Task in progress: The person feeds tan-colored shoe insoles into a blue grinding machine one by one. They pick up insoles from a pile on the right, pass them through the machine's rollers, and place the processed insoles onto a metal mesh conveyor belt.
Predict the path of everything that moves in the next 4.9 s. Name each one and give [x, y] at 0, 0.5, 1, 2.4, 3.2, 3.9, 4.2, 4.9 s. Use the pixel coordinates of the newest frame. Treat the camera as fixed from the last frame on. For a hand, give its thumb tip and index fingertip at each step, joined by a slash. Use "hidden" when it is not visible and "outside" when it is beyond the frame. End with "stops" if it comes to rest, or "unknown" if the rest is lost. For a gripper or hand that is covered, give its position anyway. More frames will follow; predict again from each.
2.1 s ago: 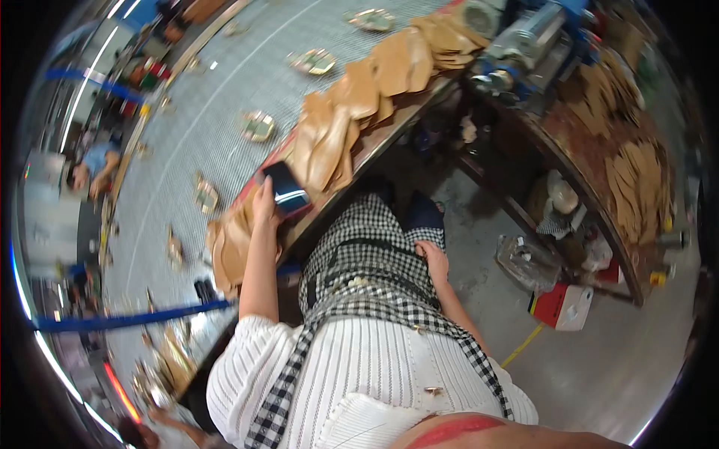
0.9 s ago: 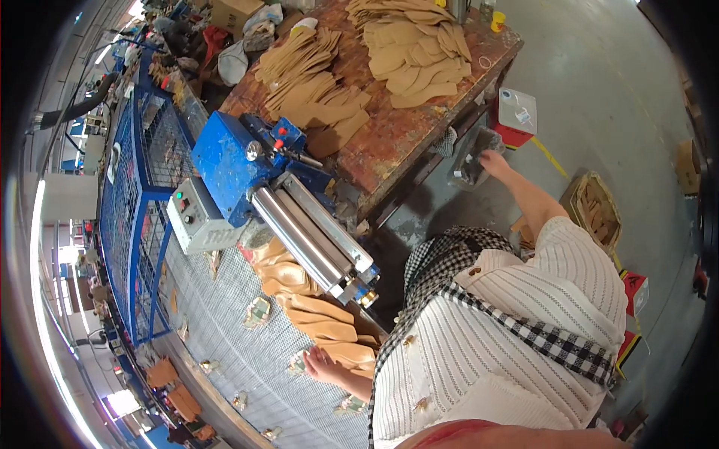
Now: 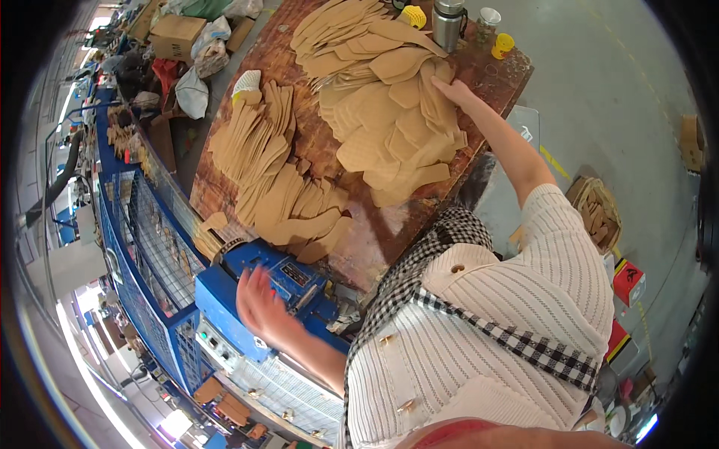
stack of tan insoles: [433, 101] [430, 100] [423, 130] [398, 148] [359, 120] [321, 266] [323, 259] [295, 267]
tan insole: hidden hidden hidden hidden hidden [324, 332] [326, 325] [315, 351]
left hand: [251, 285]/[246, 273] [424, 106]/[391, 94] [397, 148]/[390, 134] [392, 252]/[374, 245] [373, 385]/[362, 360] [329, 422]/[325, 410] [321, 416]/[319, 404] [325, 358]/[295, 358]
right hand: [433, 79]/[449, 87] [434, 89]/[451, 91] [418, 131]/[438, 135] [434, 180]/[403, 170] [388, 189]/[375, 159] [348, 332]/[328, 302] [346, 318]/[320, 292] [309, 329]/[301, 320]

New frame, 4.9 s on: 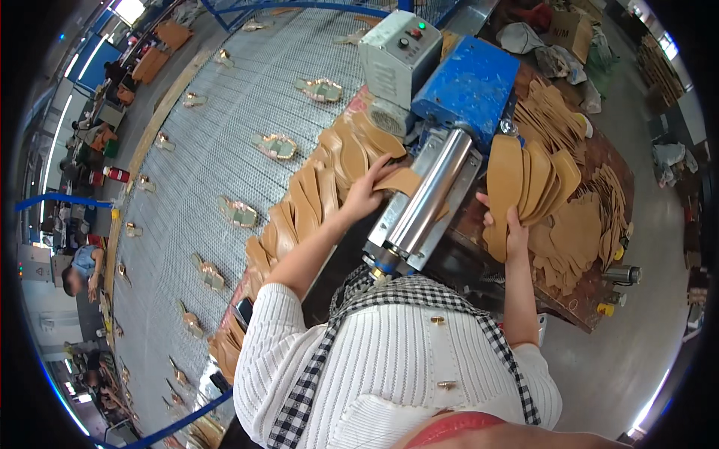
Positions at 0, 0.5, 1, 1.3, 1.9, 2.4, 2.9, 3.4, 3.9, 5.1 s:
stack of tan insoles: [526, 185] [534, 216] [512, 195] [522, 181] [523, 198] [492, 189] [517, 186] [526, 196] [501, 183] [495, 191]
tan insole: [404, 183] [332, 72] [336, 54] stops
tan insole: hidden hidden [480, 212] [450, 210] [325, 126] [305, 110] stops
tan insole: hidden hidden hidden hidden hidden [460, 206] [381, 191] [265, 153] stops
tan insole: hidden hidden hidden hidden hidden hidden hidden [488, 214] [421, 183] [247, 190]
left hand: [382, 191]/[388, 155] [330, 80]/[339, 82] [354, 145]/[357, 145] [396, 182]/[420, 167] [312, 135]/[323, 141] [382, 164]/[381, 152] [369, 209]/[377, 176] [309, 169]/[317, 169] [395, 179]/[421, 175] [387, 182]/[395, 151]
right hand: [513, 206]/[499, 190] [524, 230]/[520, 221] [497, 215]/[499, 199] [507, 195]/[495, 180] [523, 211]/[497, 203] [480, 209]/[487, 193] [524, 206]/[494, 186] [517, 224]/[524, 209] [488, 207]/[487, 190] [487, 210]/[495, 193]

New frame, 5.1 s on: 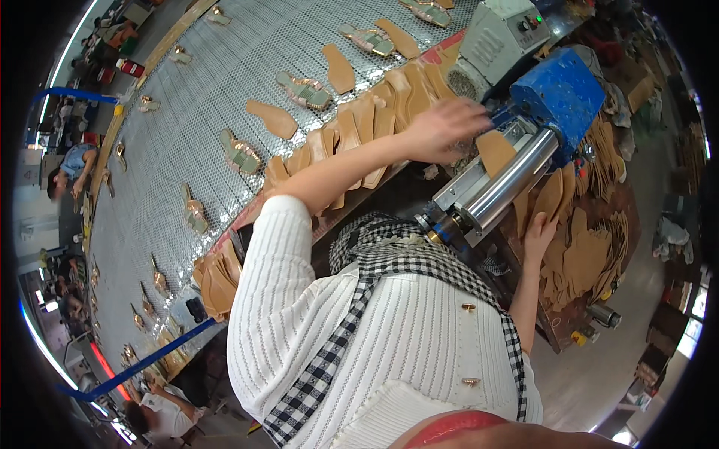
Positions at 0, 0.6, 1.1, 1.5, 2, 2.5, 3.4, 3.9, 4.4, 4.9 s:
stack of tan insoles: [553, 196] [574, 205] [554, 193] hidden hidden hidden hidden hidden hidden hidden
tan insole: [498, 155] [381, 102] [214, 176] stops
tan insole: hidden hidden [527, 203] [491, 161] [437, 112] [246, 161] hidden hidden [157, 278] [157, 278]
tan insole: hidden hidden hidden [561, 195] [568, 215] [554, 224] [508, 150] [383, 112] [302, 137] [315, 143]
left hand: [464, 147]/[488, 121] [354, 126]/[367, 97] [287, 128]/[296, 129] [452, 151]/[480, 156] [430, 111]/[429, 90] [246, 160]/[249, 157] [483, 140]/[505, 141] [366, 126]/[392, 102] [314, 174]/[302, 144] [347, 172]/[334, 150]
right hand: [543, 211]/[550, 198] [572, 225]/[549, 200] [541, 220]/[545, 201] [549, 223]/[549, 192] [566, 229]/[556, 200] [557, 230]/[549, 214] [545, 209]/[560, 199] [540, 191]/[554, 186] [584, 174]/[587, 166] [570, 181]/[585, 168]

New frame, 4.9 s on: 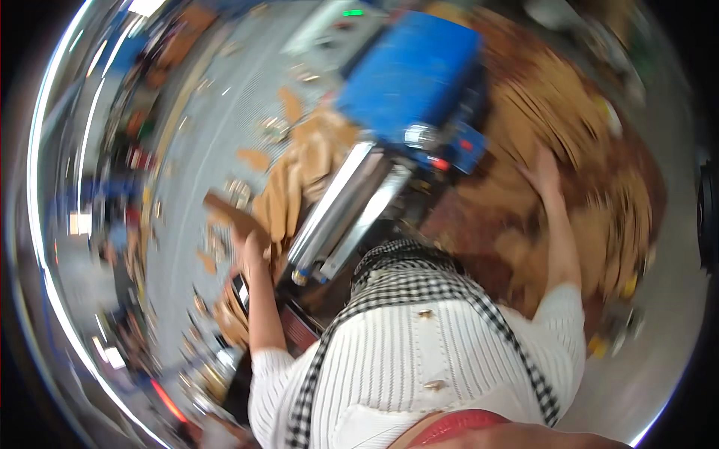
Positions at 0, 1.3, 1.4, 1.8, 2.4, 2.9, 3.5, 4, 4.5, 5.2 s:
tan insole: [235, 217] [198, 258] [202, 245] stops
stack of tan insoles: [519, 152] [540, 223] [529, 226] [467, 220] [424, 202] [458, 199] [455, 308] [451, 222] [429, 211] [462, 269]
tan insole: hidden hidden hidden hidden [341, 228] [294, 187] [258, 39] [239, 20] stops
tan insole: hidden hidden hidden hidden hidden hidden [336, 264] [352, 250] [278, 211] [231, 70]
left hand: [258, 231]/[248, 218] [208, 268]/[212, 263] [210, 248]/[213, 244] [231, 187]/[237, 183] [316, 198]/[312, 165] [285, 174]/[296, 174] [262, 68]/[255, 67] [310, 167]/[320, 143] [299, 178]/[312, 186] [236, 79]/[244, 75]
right hand: [522, 163]/[538, 139] [506, 226]/[501, 214] [488, 237]/[483, 218] [431, 279]/[431, 259] [402, 243]/[411, 229] [398, 259]/[396, 218] [391, 323]/[399, 305] [411, 265]/[419, 257] [372, 255]/[381, 239] [403, 297]/[404, 272]

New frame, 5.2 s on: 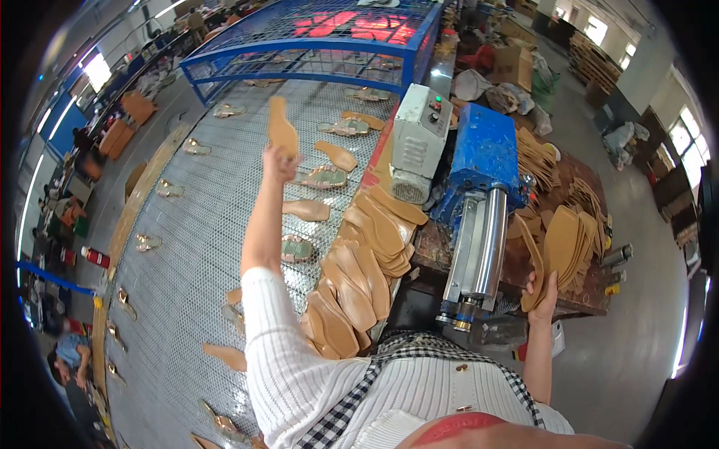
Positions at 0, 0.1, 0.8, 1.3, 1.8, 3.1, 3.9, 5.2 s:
stack of tan insoles: [559, 249] [561, 257] [518, 232] [542, 228] [560, 245] [551, 237] [532, 220] [519, 225]
tan insole: [281, 129] [270, 103] [283, 97] stops
tan insole: [530, 249] [530, 255] [501, 262] [391, 258] [240, 141] [257, 123] stops
tan insole: hidden hidden hidden hidden [528, 253] [248, 189] [224, 162] [224, 162]
tan insole: hidden hidden hidden hidden hidden hidden [476, 253] [194, 195]
left hand: [280, 142]/[284, 142] [285, 137]/[291, 142] [443, 246]/[467, 239] [363, 273]/[372, 247] [297, 180]/[299, 181] [256, 202]/[260, 204] [451, 240]/[474, 232] [431, 241]/[436, 209]
right hand: [554, 275]/[537, 268] [556, 279]/[543, 274] [516, 259]/[510, 253] [546, 250]/[521, 241] [553, 268]/[546, 264] [555, 256]/[534, 250] [529, 247]/[521, 236] [519, 250]/[516, 240]

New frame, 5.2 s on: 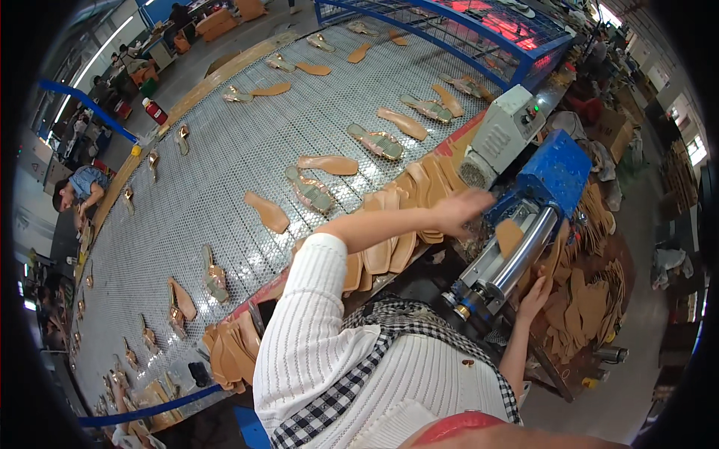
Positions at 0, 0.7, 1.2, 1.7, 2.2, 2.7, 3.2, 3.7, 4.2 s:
stack of tan insoles: [554, 256] [563, 260] [574, 275] hidden hidden hidden hidden hidden hidden
tan insole: [511, 241] [443, 220] [238, 113] [245, 117] stops
tan insole: hidden hidden [541, 287] [502, 248] [415, 219] [197, 156] [194, 169] stops
tan insole: hidden hidden hidden [532, 256] [552, 249] [559, 270] [509, 242] [470, 207] [239, 195]
left hand: [473, 225]/[492, 197] [411, 209]/[430, 197] [296, 146]/[296, 147] [478, 234]/[501, 240] [394, 230]/[404, 204] [228, 183]/[230, 183] [472, 230]/[491, 213] [452, 195]/[474, 200] [243, 202]/[239, 202]
right hand: [543, 279]/[545, 269] [569, 284]/[552, 262] [560, 296]/[561, 291] [525, 278]/[531, 268] [542, 272]/[539, 263] [551, 291]/[550, 286] [521, 284]/[535, 263] [509, 282]/[521, 267] [515, 285]/[526, 275]

